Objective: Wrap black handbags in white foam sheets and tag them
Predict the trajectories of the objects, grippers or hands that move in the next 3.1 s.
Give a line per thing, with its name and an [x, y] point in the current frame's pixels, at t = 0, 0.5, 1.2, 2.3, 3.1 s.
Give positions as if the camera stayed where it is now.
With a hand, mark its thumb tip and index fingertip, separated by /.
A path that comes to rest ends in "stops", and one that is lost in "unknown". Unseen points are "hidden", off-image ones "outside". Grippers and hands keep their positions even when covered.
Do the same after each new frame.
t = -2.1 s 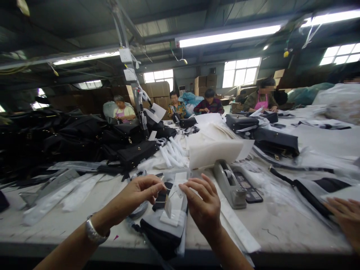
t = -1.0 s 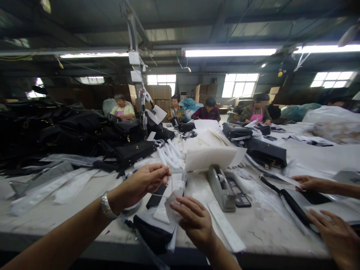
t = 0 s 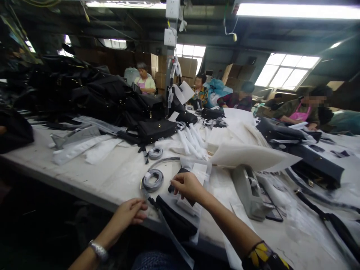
small hang tag with string: [170, 188] [159, 189] [157, 186] [146, 204] [148, 202]
left hand: [149, 196]/[147, 199] [155, 189]/[158, 184] [157, 188]/[158, 183] [142, 208]/[143, 197] [149, 211]/[145, 194]
right hand: [171, 181]/[171, 187] [160, 184]/[161, 189] [158, 186]/[159, 187] [151, 201]/[146, 199] [148, 206]/[144, 198]

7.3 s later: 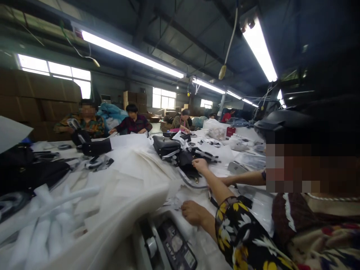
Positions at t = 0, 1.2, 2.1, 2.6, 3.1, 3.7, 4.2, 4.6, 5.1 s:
black handbag with gold clasp: [189, 163] [176, 176] hidden hidden hidden hidden hidden hidden hidden
white foam sheet: hidden hidden hidden hidden hidden [115, 258] [115, 258] [114, 252] [113, 227]
right hand: [191, 158]/[193, 156] [208, 4]/[189, 40] unknown

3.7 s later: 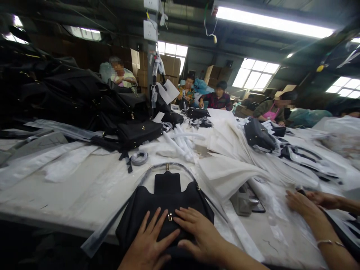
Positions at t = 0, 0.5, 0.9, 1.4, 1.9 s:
white foam sheet: [225, 170] [225, 170] [220, 167] [234, 153] [163, 207]
right hand: [178, 246]/[173, 218] [230, 168]/[230, 155] [239, 185]/[234, 165] [244, 156]/[244, 154] [163, 240]/[162, 210]

